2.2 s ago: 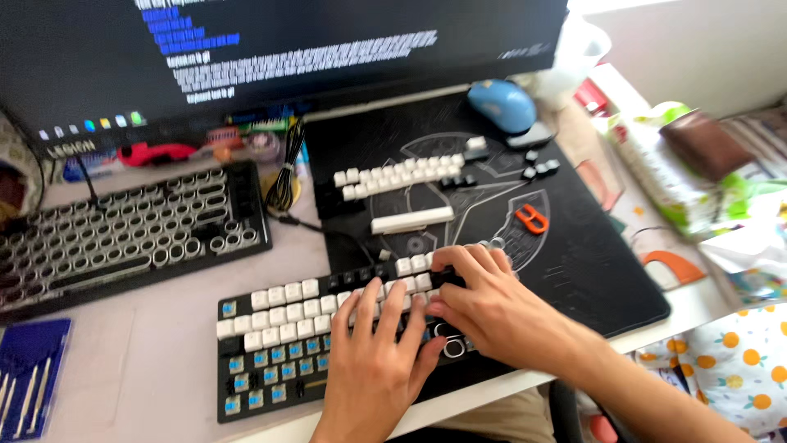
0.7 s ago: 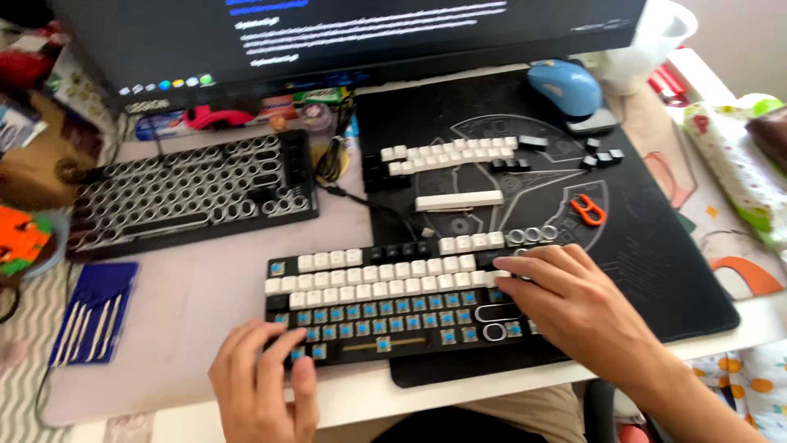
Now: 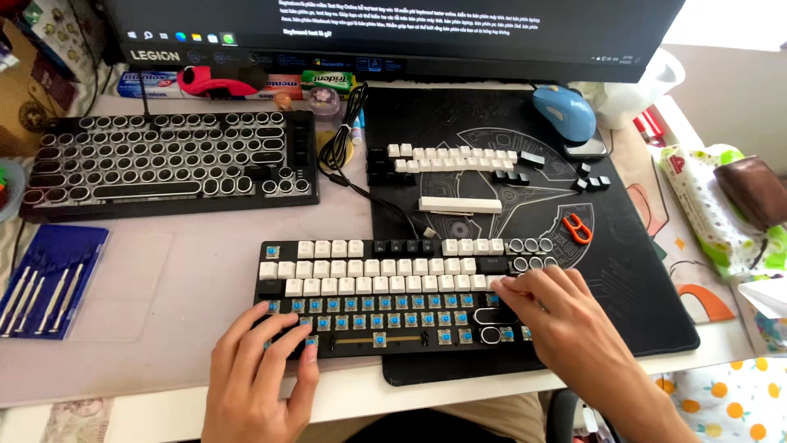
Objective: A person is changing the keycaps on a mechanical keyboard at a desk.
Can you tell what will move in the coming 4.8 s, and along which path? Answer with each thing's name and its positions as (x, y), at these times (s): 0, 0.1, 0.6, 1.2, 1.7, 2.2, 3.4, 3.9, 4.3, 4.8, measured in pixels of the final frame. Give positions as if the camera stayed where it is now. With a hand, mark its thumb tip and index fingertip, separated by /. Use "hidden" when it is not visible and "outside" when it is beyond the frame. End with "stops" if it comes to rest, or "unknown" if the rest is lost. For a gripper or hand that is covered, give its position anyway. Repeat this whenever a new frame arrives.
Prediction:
black Enter keycap: (531, 159) (531, 159) (531, 159) (531, 159) (531, 157) (496, 294) stops
left hand: (310, 347)/(307, 328) (310, 347)/(308, 329) (304, 343)/(305, 327) (302, 338)/(304, 324) (309, 339)/(308, 323) (307, 338)/(308, 324) (507, 331)/(492, 293) (508, 330)/(490, 297) (508, 331)/(490, 296) (511, 336)/(490, 295)
right hand: (533, 303)/(498, 288) (523, 310)/(497, 287) (500, 329)/(490, 308) (498, 331)/(486, 298) (533, 163)/(530, 152) (514, 307)/(500, 294) (527, 321)/(503, 302) (523, 319)/(503, 302) stops

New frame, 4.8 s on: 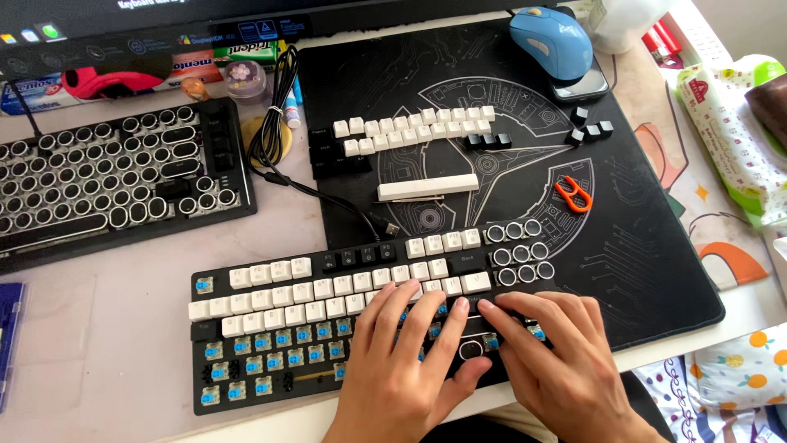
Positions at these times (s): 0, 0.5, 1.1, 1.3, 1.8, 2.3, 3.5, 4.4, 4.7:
left hand: (492, 358)/(465, 306) (494, 356)/(463, 305) (255, 365)/(240, 337) (259, 370)/(246, 342) (259, 374)/(246, 346) (259, 373)/(248, 346) (266, 366)/(253, 338) stops
right hand: (505, 326)/(485, 306) (515, 319)/(486, 305) (494, 353)/(465, 342) (498, 351)/(477, 340) (522, 344)/(516, 325) (512, 339)/(481, 334) (554, 214)/(551, 223) (479, 150)/(473, 137) (474, 153)/(477, 144)

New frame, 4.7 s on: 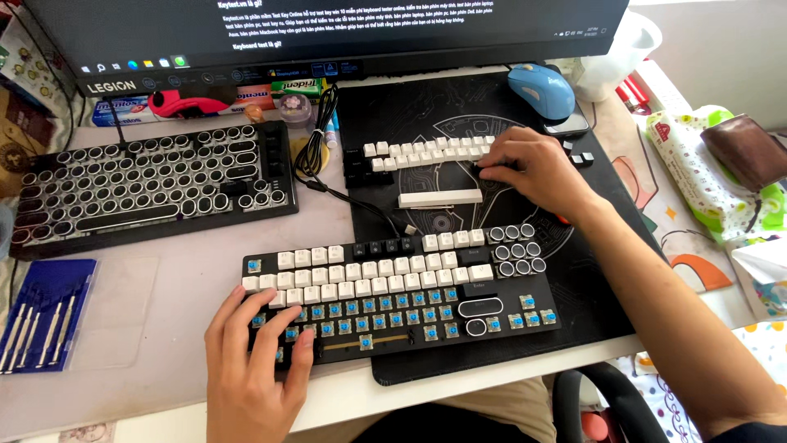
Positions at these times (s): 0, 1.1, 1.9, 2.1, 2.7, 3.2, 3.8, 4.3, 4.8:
small black keycap: (477, 169) (437, 324) (432, 331) stops
small black keycap: (487, 171) (487, 171) (487, 171) (490, 182) (449, 330) stops
small black keycap: (501, 175) (501, 175) (501, 175) (501, 175) (501, 175) (501, 175) (501, 175) (516, 213) (496, 321)
right hand: (480, 175)/(482, 168) (444, 334)/(442, 331) (501, 198)/(495, 185) (496, 186)/(491, 171) (451, 339)/(455, 337) (452, 343)/(462, 345) (521, 181)/(513, 166) (529, 215)/(530, 216) (503, 338)/(499, 332)

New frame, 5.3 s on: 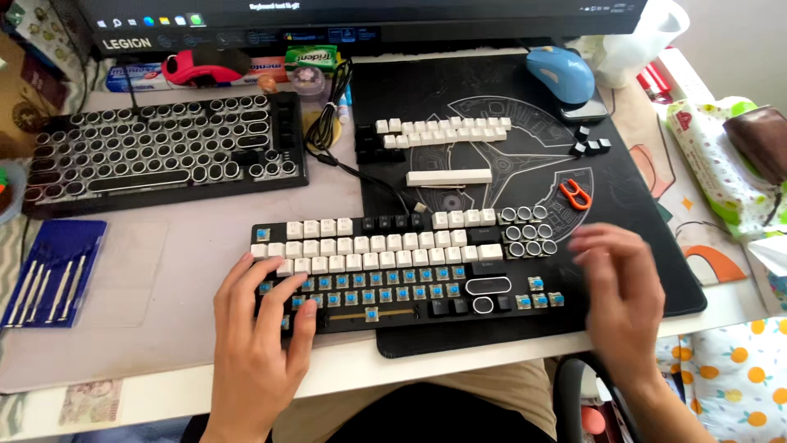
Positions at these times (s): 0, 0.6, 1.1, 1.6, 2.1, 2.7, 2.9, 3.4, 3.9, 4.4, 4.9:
small black keycap: (397, 155) (397, 155) (397, 155) (397, 155) (397, 155) (388, 160) (388, 157) (297, 317) (293, 321) hidden hidden
small black keycap: (381, 156) (381, 156) (381, 156) (381, 156) (381, 156) (341, 222) (326, 247) (282, 317) (281, 319) (285, 320) (294, 322)
left hand: (307, 304)/(302, 277) (275, 315)/(282, 274) (274, 312)/(281, 273) (274, 312)/(281, 273) (275, 309)/(283, 271) (197, 301)/(222, 263) (179, 307)/(209, 269) (231, 302)/(221, 275) (263, 325)/(231, 264) (272, 320)/(227, 259) (278, 313)/(233, 259)
right hand: (600, 247)/(583, 248) (575, 251)/(562, 247) (564, 252)/(552, 253) (561, 246)/(550, 248) (460, 161)/(450, 155) (388, 166)/(389, 154) (389, 165)/(391, 153) (289, 329)/(290, 309) (282, 336)/(272, 313) (283, 338)/(293, 337) (298, 341)/(300, 326)

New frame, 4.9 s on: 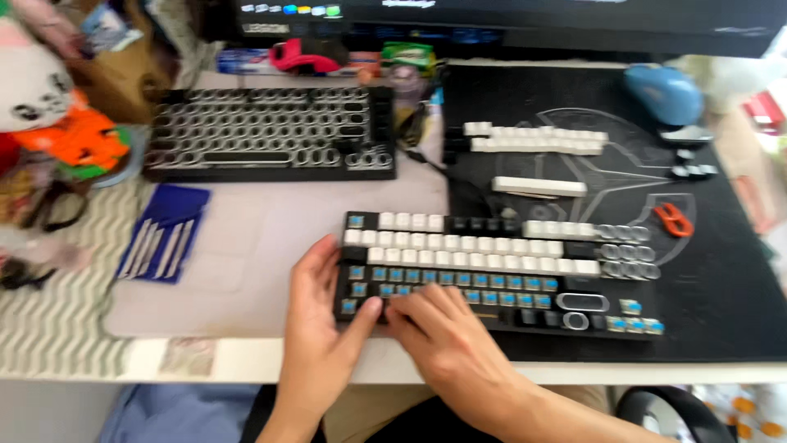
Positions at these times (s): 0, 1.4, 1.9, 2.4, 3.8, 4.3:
small black keycap: (450, 158) (452, 172) (341, 303) (343, 304) (350, 307) (350, 307)
left hand: (374, 298)/(333, 241) (300, 287)/(305, 250) (329, 297)/(309, 255) (330, 289)/(309, 249) (312, 277)/(316, 248) (307, 290)/(313, 248)
right hand: (392, 328)/(391, 314) (457, 168)/(458, 166) (334, 312)/(355, 321) (340, 307)/(360, 327) (453, 148)/(447, 126) (451, 154)/(447, 112)

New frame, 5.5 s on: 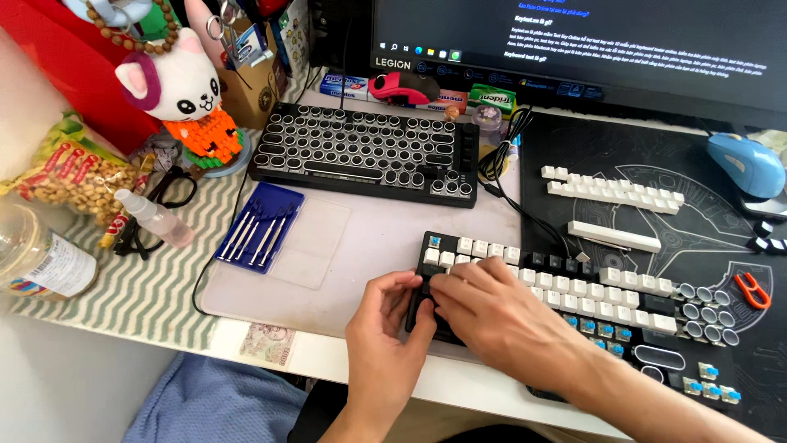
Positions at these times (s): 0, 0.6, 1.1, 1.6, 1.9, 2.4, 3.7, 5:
small white keycap: (547, 171) (547, 171) (547, 171) (547, 171) (547, 171) (546, 166) (459, 290) (468, 289)
small white keycap: (561, 174) (561, 174) (561, 174) (561, 174) (561, 174) (556, 167) (473, 295) (487, 295)
left hand: (427, 304)/(415, 280) (428, 304)/(413, 276) (428, 300)/(412, 264) (462, 326)/(465, 313) (475, 332)/(472, 309) (484, 336)/(473, 308) (468, 326)/(465, 297) (484, 329)/(482, 295)
right hand: (438, 309)/(450, 308) (454, 309)/(437, 290) (491, 305)/(453, 288) (620, 328)/(608, 317) (618, 216)/(608, 202) (548, 173)/(543, 165) (490, 306)/(467, 296) (572, 178)/(567, 175)

